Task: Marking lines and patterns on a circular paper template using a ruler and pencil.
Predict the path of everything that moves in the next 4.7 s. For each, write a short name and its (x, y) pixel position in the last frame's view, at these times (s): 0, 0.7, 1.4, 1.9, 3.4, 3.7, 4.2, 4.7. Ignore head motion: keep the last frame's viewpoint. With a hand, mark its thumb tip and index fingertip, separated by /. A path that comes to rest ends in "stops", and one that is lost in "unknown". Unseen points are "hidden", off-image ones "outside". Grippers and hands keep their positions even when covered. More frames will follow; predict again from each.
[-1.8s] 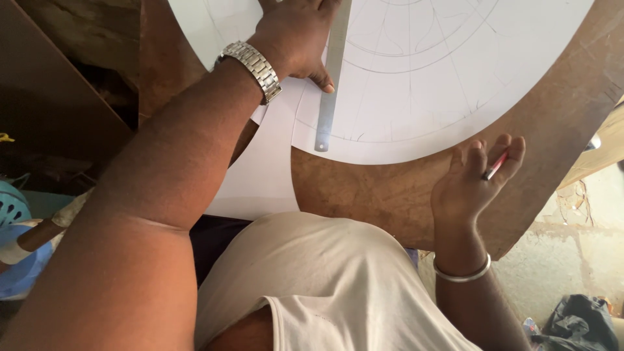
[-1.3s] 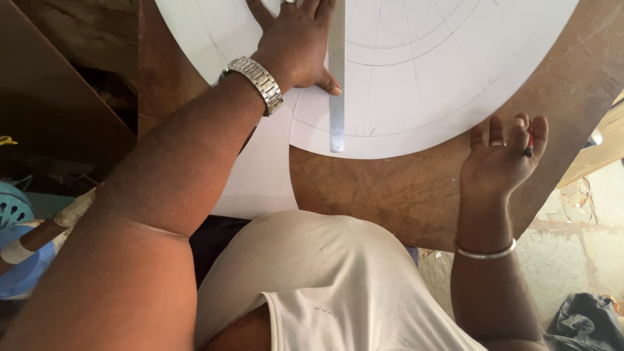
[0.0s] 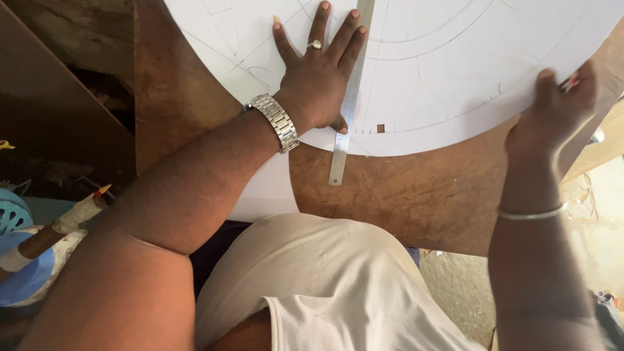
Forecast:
large circular white paper sheet: (405, 57) (407, 76) (397, 81) (396, 82) (368, 99) (366, 104) (371, 109) (377, 100)
steel ruler: (352, 88) (340, 101) (334, 171) (342, 182) (410, 253) stops
curved flared paper cutout: (267, 175) (267, 175) (267, 175) (271, 181) (274, 148) (275, 180) (283, 135) (294, 110)
red pencil: (571, 83) (518, 156) (517, 164) (513, 166) (520, 199) (516, 202) (497, 216) (495, 209)
left hand: (341, 136)/(362, 30) (333, 160)/(348, 59) (341, 193)/(327, 146) (340, 190)/(337, 158) (249, 164)/(236, 136) (263, 205)/(263, 180) (270, 171)/(275, 135) (306, 172)/(300, 130)
right hand: (546, 73)/(568, 52) (494, 147)/(515, 134) (489, 152)/(514, 144) (486, 157)/(512, 147) (498, 185)/(517, 178) (493, 191)/(513, 183) (469, 210)/(494, 199) (467, 204)/(487, 196)

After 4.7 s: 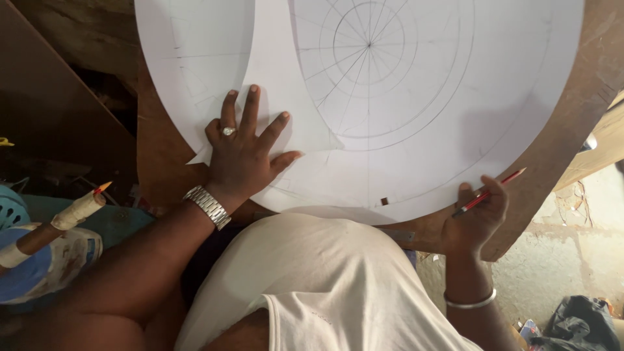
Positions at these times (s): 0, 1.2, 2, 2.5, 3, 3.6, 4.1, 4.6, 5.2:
large circular white paper sheet: (366, 83) (402, 55) (403, 49) (392, 54) (388, 48) (389, 14) (404, 12) outside outside
curved flared paper cutout: (273, 88) hidden (298, 8) hidden hidden outside outside outside outside
red pencil: (488, 192) (486, 162) (483, 165) (509, 159) (444, 194) (425, 185) (444, 178) (434, 174) (435, 166)
right hand: (461, 187)/(481, 179) (463, 156)/(478, 147) (460, 158)/(475, 149) (482, 152)/(497, 146) (428, 191)/(435, 186) (410, 185)/(412, 180) (424, 181)/(429, 172) (415, 177)/(419, 168) (420, 169)/(421, 161)

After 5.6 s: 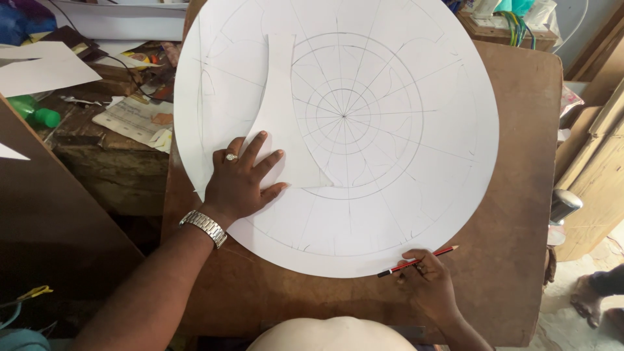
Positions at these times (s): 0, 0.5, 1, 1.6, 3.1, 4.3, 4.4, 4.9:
large circular white paper sheet: (339, 122) (342, 122) (342, 131) (342, 190) (334, 201) stops
curved flared paper cutout: (276, 129) (277, 130) (278, 138) (294, 175) (297, 189) (309, 186) stops
red pencil: (417, 261) (420, 260) (424, 265) (437, 265) (476, 227) (372, 221) stops
left hand: (284, 185)/(279, 152) (285, 188)/(280, 155) (286, 195)/(281, 162) (289, 204)/(283, 178) (310, 212)/(292, 160) (309, 213)/(291, 173) stops
right hand: (406, 266)/(404, 257) (409, 265)/(407, 256) (413, 270)/(410, 262) (422, 268)/(422, 263) (501, 262)/(475, 241) (344, 206)/(350, 204) stops

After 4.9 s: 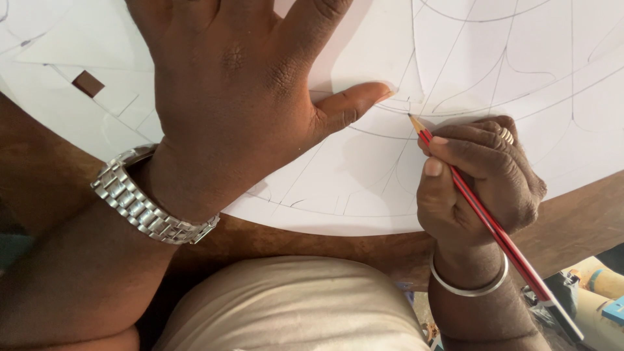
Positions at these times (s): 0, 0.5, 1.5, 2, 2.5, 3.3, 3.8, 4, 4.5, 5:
left hand: (329, 111)/outside (328, 108)/outside (328, 108)/outside (328, 109)/outside (331, 111)/outside (340, 114)/outside stops
right hand: (431, 143)/(443, 140) (428, 142)/(443, 140) (429, 143)/(442, 141) (428, 142)/(440, 140) (441, 151)/(450, 144) (431, 143)/(441, 140) stops

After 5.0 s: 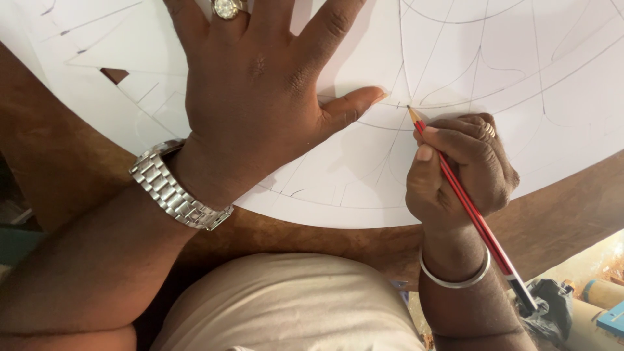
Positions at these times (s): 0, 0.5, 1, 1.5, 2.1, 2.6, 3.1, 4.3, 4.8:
left hand: (342, 107)/outside (347, 110)/outside (344, 106)/outside (343, 107)/outside (344, 103)/outside (344, 105)/outside (341, 104)/outside stops

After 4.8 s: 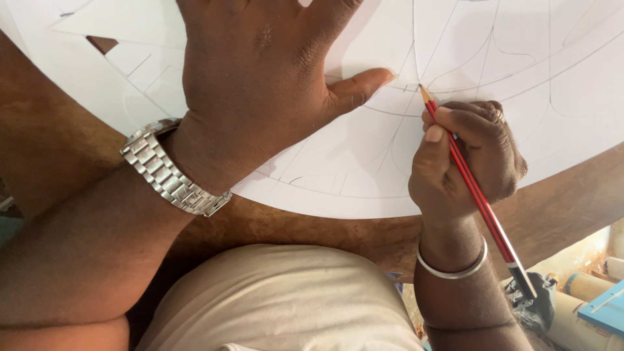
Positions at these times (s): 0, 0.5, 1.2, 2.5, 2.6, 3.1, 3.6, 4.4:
red pencil: (477, 191) (481, 197) (489, 197) (492, 191) (493, 190) (496, 189) (486, 191) (481, 187)
left hand: (342, 86)/outside (342, 87)/outside (343, 86)/outside (355, 85)/outside (351, 83)/outside (351, 82)/outside (349, 79)/outside (351, 76)/outside
right hand: (433, 118)/(441, 116) (435, 120)/(444, 116) (444, 125)/(449, 119) (460, 134)/(471, 118) (462, 132)/(472, 117) (457, 121)/(463, 115) (435, 119)/(443, 117) (433, 116)/(441, 115)

